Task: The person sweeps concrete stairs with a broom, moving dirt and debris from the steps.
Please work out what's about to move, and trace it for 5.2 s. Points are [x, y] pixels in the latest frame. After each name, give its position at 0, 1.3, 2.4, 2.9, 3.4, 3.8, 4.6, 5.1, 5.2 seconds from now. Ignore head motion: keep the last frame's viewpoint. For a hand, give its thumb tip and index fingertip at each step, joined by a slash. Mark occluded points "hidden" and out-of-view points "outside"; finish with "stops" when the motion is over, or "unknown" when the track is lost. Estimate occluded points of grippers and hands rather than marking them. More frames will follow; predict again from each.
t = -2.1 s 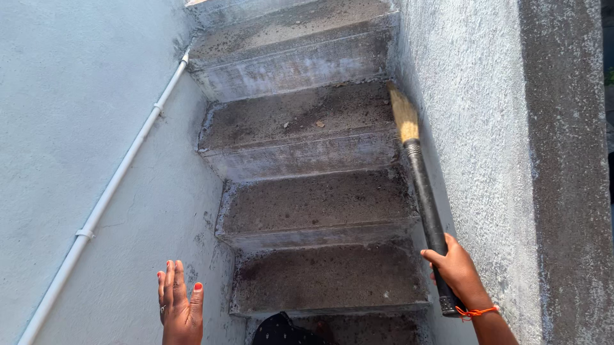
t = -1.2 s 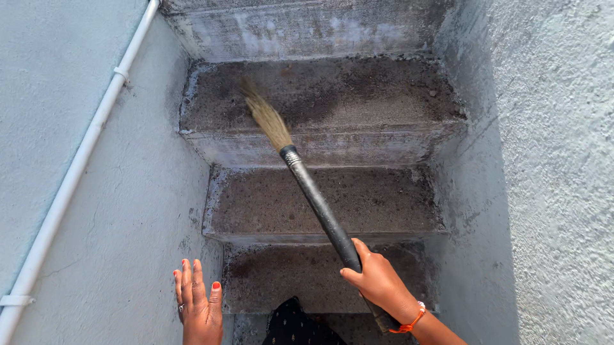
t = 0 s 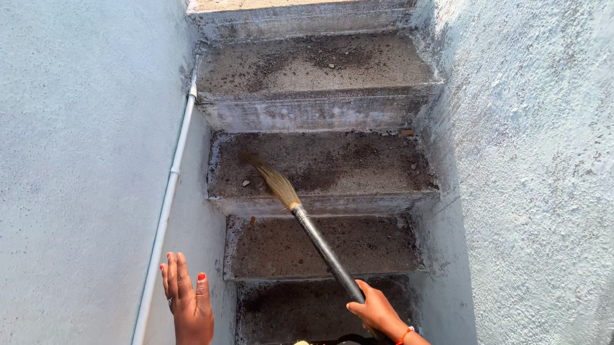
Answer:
straw hand broom with black handle: [319, 242] [465, 240] [431, 161] [329, 147] [417, 123] [328, 80] [423, 87] [282, 89] [277, 95]
left hand: [202, 277]/[178, 257] [274, 270]/[255, 245] [272, 298]/[258, 269] [245, 303]/[229, 281] [253, 282]/[239, 262] [281, 199]/[270, 182] [254, 98]/[234, 86] [223, 121]/[206, 112] [218, 117]/[203, 107]
right hand: [352, 310]/[355, 285] [467, 319]/[484, 306] [425, 218]/[450, 189] [355, 203]/[361, 167] [413, 163]/[416, 158] [346, 150]/[360, 117] [418, 133]/[428, 120] [316, 139]/[313, 109] [319, 141]/[313, 114]

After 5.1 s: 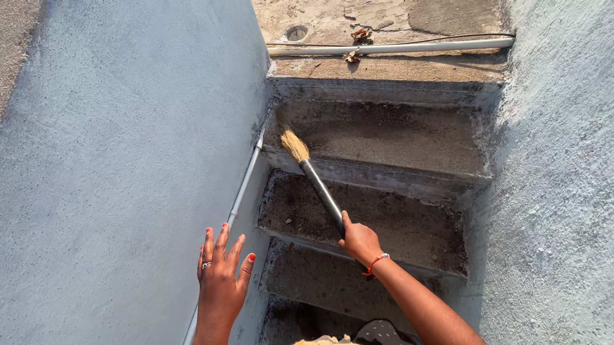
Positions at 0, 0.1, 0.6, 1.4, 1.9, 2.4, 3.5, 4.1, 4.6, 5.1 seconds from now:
straw hand broom with black handle: [319, 187] [314, 193] [462, 225] [417, 222] [378, 222] [480, 236] [329, 195] [337, 212] [324, 209] [291, 199]
left hand: [254, 259]/[243, 240] [251, 255]/[241, 236] [229, 248]/[222, 229] [219, 249]/[212, 232] [233, 250]/[227, 233] [234, 256]/[228, 240] [213, 267]/[203, 245] [238, 257]/[232, 236] [229, 267]/[224, 246] [207, 285]/[200, 266]
right hand: [343, 243]/[346, 210] [345, 247]/[345, 214] [444, 280]/[472, 267] [416, 290]/[440, 255] [383, 293]/[399, 256] [459, 296]/[491, 277] [361, 250]/[357, 213] [364, 273]/[371, 242] [335, 263]/[345, 233] [298, 259]/[304, 238]

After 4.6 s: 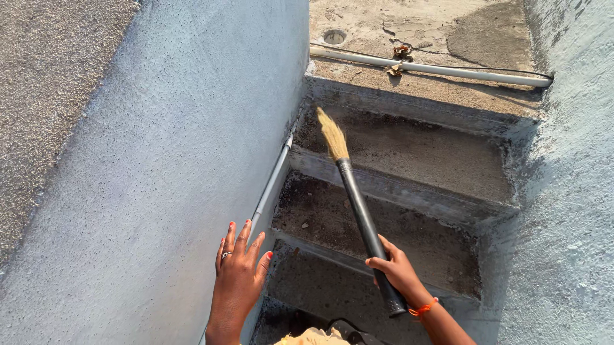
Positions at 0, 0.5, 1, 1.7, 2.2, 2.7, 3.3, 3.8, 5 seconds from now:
straw hand broom with black handle: [358, 207] [330, 194] [392, 200] [481, 226] [403, 193] [488, 241] [496, 256] [455, 247] [410, 226]
left hand: [270, 257]/[263, 234] [243, 273]/[234, 252] [227, 284]/[217, 265] [300, 244]/[293, 219] [340, 211]/[335, 188] [299, 210]/[293, 188] [356, 207]/[353, 180] [377, 194]/[373, 172] [365, 206]/[356, 185]
right hand: [368, 262]/[375, 234] [334, 255]/[338, 235] [383, 232]/[382, 232] [469, 270]/[474, 258] [406, 238]/[422, 210] [458, 289]/[491, 274] [471, 315]/[506, 296] [465, 319]/[482, 279] [423, 293]/[432, 257]

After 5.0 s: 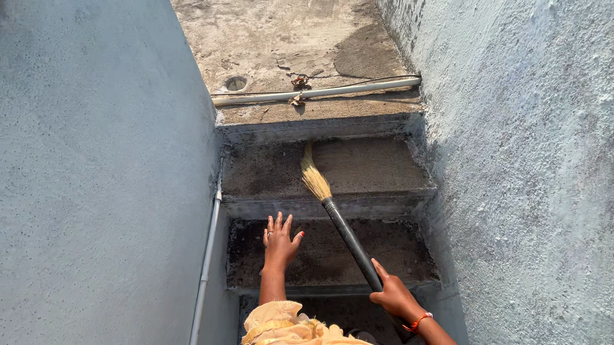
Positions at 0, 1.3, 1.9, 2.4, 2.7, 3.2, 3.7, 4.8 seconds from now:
straw hand broom with black handle: [348, 237] [333, 220] [340, 224] [277, 230] [329, 245] [264, 242] [263, 234] [239, 235]
left hand: [302, 233]/[289, 215] [283, 238]/[271, 221] [252, 250]/[238, 232] [253, 251]/[241, 234] [251, 249]/[238, 232] [244, 260]/[232, 245] [236, 261]/[222, 247] [216, 270]/[203, 255]
right hand: [377, 298]/[376, 259] [349, 267]/[355, 233] [339, 271]/[356, 239] [310, 291]/[310, 250] [338, 304]/[347, 271] [287, 296]/[294, 268] [279, 283]/[286, 259] [244, 278]/[252, 262]

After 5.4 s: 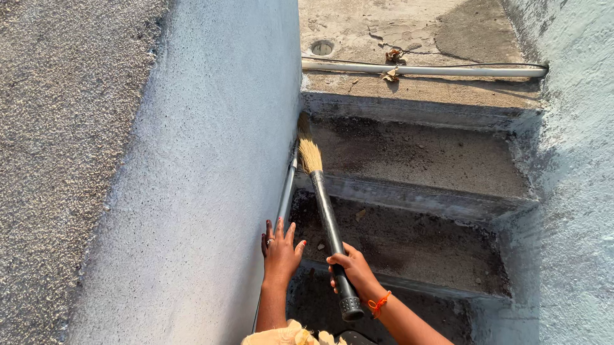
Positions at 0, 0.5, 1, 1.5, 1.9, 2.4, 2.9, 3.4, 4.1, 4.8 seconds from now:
straw hand broom with black handle: [327, 214] [330, 210] [356, 229] [338, 216] [328, 218] [426, 237] [401, 240] [420, 233] [388, 219] [548, 243]
left hand: [304, 244]/[292, 224] [312, 248]/[303, 227] [306, 252]/[294, 231] [300, 255]/[290, 234] [308, 258]/[297, 237] [299, 251]/[287, 229] [326, 251]/[314, 230] [354, 244]/[341, 222] [338, 258]/[323, 239] [362, 250]/[348, 229]
right hand: [330, 258]/[332, 251] [331, 252]/[332, 248] [345, 270]/[346, 265] [343, 248]/[341, 249] [335, 253]/[336, 254] [421, 275]/[419, 275] [405, 296]/[407, 281] [415, 287]/[420, 278] [384, 266]/[389, 263] [523, 301]/[531, 300]

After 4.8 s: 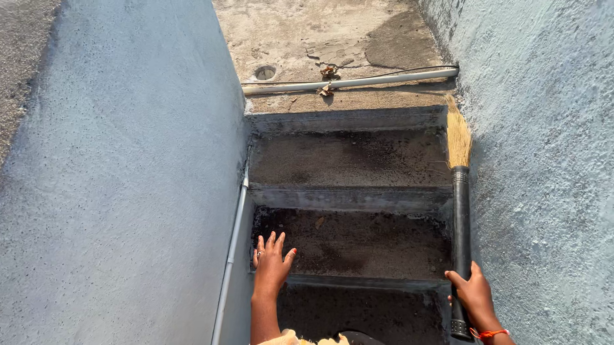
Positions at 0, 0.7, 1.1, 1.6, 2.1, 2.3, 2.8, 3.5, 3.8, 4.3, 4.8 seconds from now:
straw hand broom with black handle: [460, 217] [387, 253] [468, 242] [405, 242] [404, 245] [378, 247] [422, 222] [444, 201] [405, 210] [375, 218] [394, 216]
left hand: [295, 251]/[283, 234] [323, 244]/[312, 226] [316, 248]/[305, 231] [310, 247]/[300, 230] [313, 246]/[303, 232] [318, 244]/[308, 229] [305, 252]/[294, 238] [297, 254]/[285, 240] stops
right hand: [445, 274]/[454, 272] [415, 319]/[422, 286] [462, 301]/[486, 284] [431, 310]/[440, 277] [424, 310]/[435, 279] [416, 316]/[421, 283] [414, 266]/[424, 264] [439, 227]/[437, 230] [394, 245]/[400, 246] [389, 260]/[391, 260] [385, 261]/[393, 256]

